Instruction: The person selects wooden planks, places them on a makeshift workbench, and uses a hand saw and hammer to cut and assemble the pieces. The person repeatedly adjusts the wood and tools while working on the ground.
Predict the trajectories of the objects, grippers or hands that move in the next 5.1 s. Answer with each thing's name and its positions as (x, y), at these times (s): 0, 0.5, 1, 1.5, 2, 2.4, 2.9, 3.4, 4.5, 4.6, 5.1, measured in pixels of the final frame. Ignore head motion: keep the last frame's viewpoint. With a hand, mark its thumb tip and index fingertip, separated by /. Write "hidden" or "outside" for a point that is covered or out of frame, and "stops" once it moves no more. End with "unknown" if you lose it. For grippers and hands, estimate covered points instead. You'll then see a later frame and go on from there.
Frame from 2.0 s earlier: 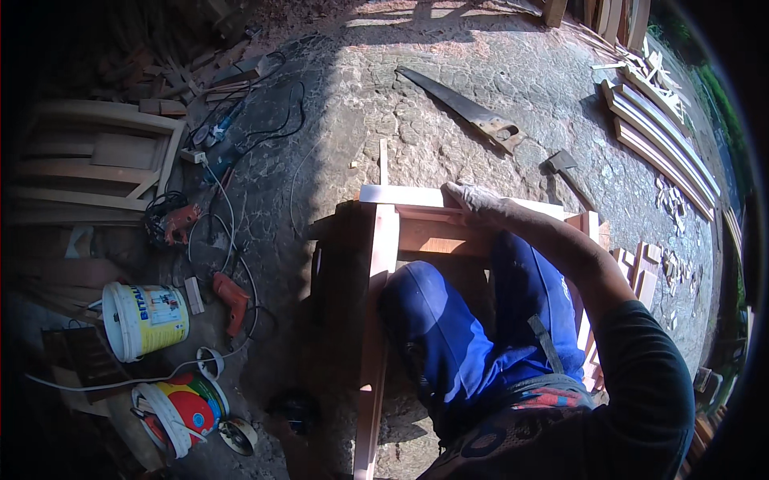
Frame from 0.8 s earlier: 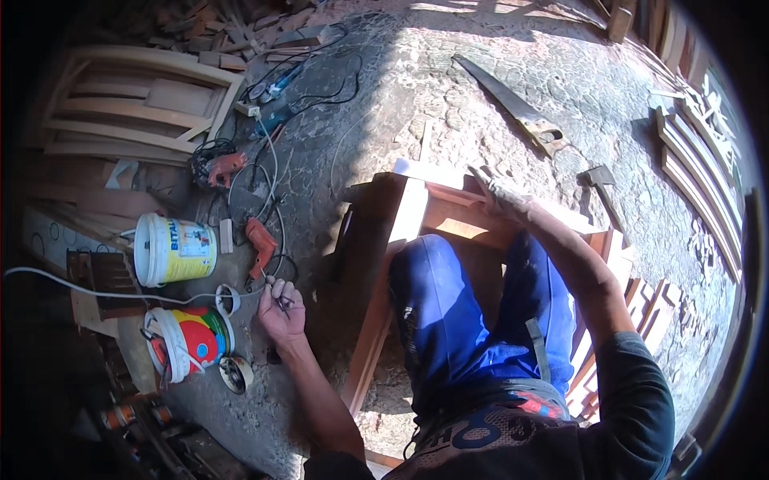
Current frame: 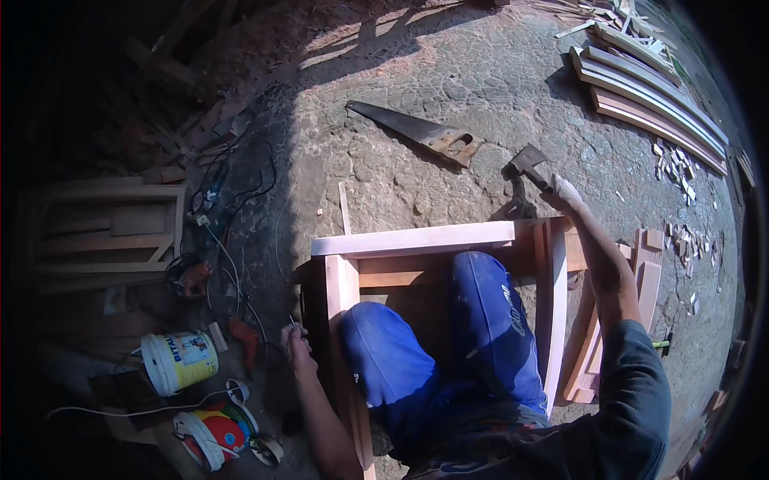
hatchet with dark handle: (536, 175) (476, 181) (446, 199) (431, 199) (431, 198) (429, 199) (432, 191) (432, 190) (465, 199) (463, 200) (508, 191)
pale wooden frame plank: (415, 240) (406, 245) (393, 247) (391, 253) (390, 253) (381, 248) (394, 254) (391, 250) (403, 252) (402, 252) (417, 250)
left hand: (294, 327)/(295, 326) (327, 265)/(311, 263) (329, 261)/(317, 253) (335, 268)/(319, 257) (333, 269)/(320, 260) (326, 265)/(316, 254) (332, 277)/(323, 260) (330, 274)/(322, 260) (356, 237)/(355, 246) (353, 238)/(351, 247) (346, 243)/(342, 253)
right hand: (539, 194)/(548, 184) (499, 203)/(494, 188) (478, 204)/(470, 196) (454, 210)/(461, 208) (450, 216)/(462, 218) (448, 218)/(459, 220) (448, 214)/(456, 214) (445, 211)/(452, 216) (475, 224)/(475, 222) (470, 224)/(472, 221) (534, 223)/(535, 211)

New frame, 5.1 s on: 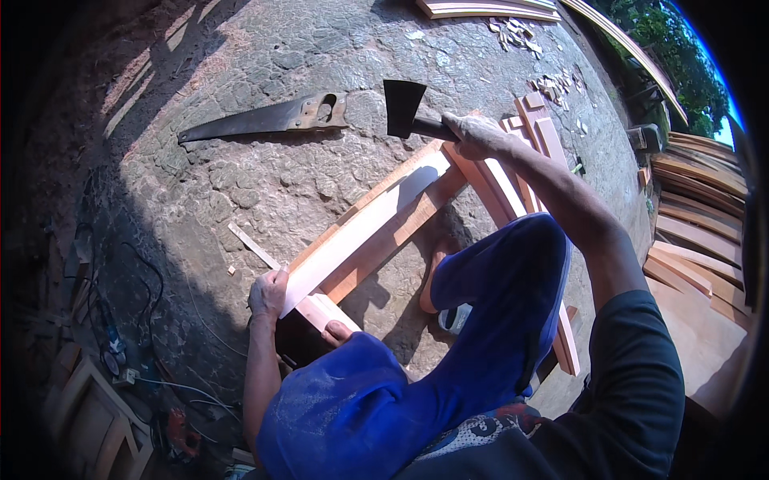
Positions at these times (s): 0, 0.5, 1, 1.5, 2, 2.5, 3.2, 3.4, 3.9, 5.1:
hatchet with dark handle: (421, 121) (355, 161) (315, 225) (316, 225) (317, 225) (323, 225) (324, 223) (326, 224) (323, 224) (311, 226)
pale wooden frame plank: (367, 224) (356, 232) (357, 233) (358, 233) (342, 243) stops
long steel nail: hidden hidden hidden hidden (248, 262) (268, 269) (269, 271) (270, 271) (273, 269) (277, 271)
left hand: (283, 268)/(283, 280) (284, 270)/(282, 280) (289, 265)/(288, 277) (279, 263)/(281, 266) (235, 246)/(242, 247) (273, 262)/(280, 270) (271, 266)/(280, 275) (271, 265)/(281, 273) (277, 266)/(283, 273) (279, 264)/(284, 272)
right hand: (459, 139)/(454, 127) (404, 163)/(383, 148) (350, 211)/(339, 211) (354, 210)/(342, 208) (357, 212)/(346, 209) (365, 215)/(348, 210) (364, 215)/(343, 207) (365, 217)/(344, 208) (367, 215)/(346, 208) (336, 225)/(331, 218)

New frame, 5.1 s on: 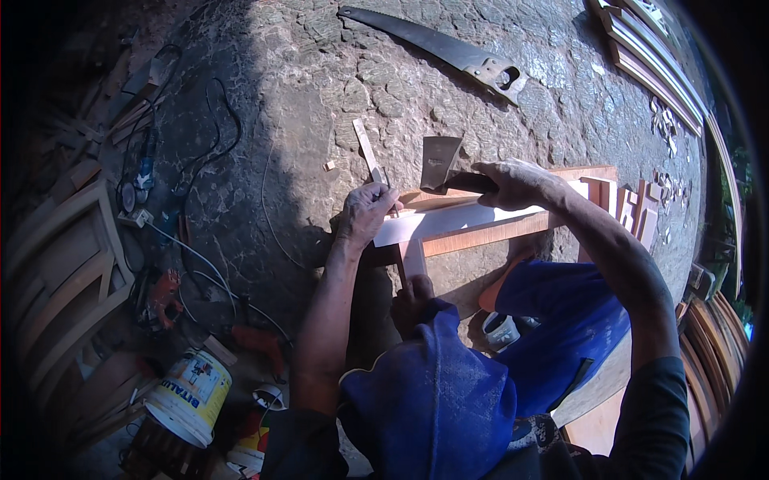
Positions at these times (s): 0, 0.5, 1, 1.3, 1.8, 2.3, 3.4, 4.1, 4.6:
hatchet with dark handle: (452, 174) (381, 109) (394, 92) (387, 66) (385, 116) (407, 141) (398, 109) (399, 157) (399, 161)
left hand: (394, 190)/(394, 200) (395, 193)/(395, 205) (396, 195)/(398, 204) (396, 199)/(391, 211) (395, 201)/(389, 215) (402, 217)/(377, 207) (407, 245)/(384, 221) (408, 245)/(383, 223) (409, 246)/(389, 214)
right hand: (481, 190)/(474, 179) (420, 140)/(411, 120) (432, 126)/(419, 110) (421, 109)/(413, 95) (435, 142)/(417, 130) (443, 172)/(428, 158) (448, 129)/(428, 115) (438, 144)/(424, 132) (449, 159)/(426, 153)

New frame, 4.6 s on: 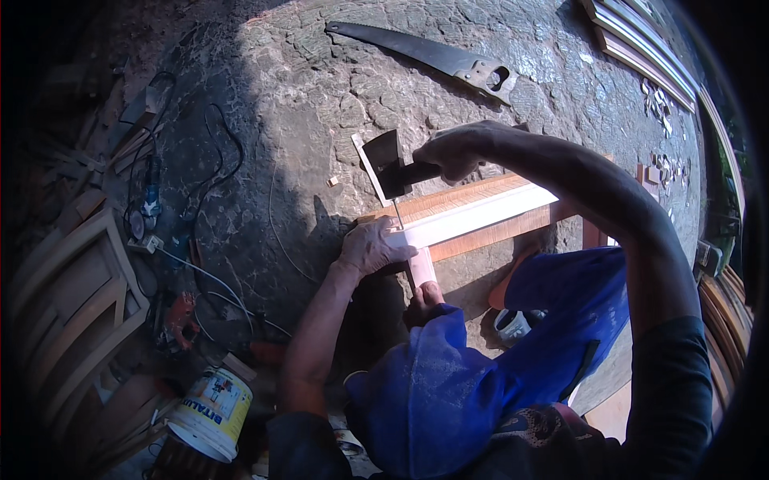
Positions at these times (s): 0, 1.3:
hatchet with dark handle: (401, 172) outside
left hand: (417, 253)/(396, 223) (379, 227)/(386, 224)
right hand: (450, 166)/(427, 161) (414, 28)/(422, 27)

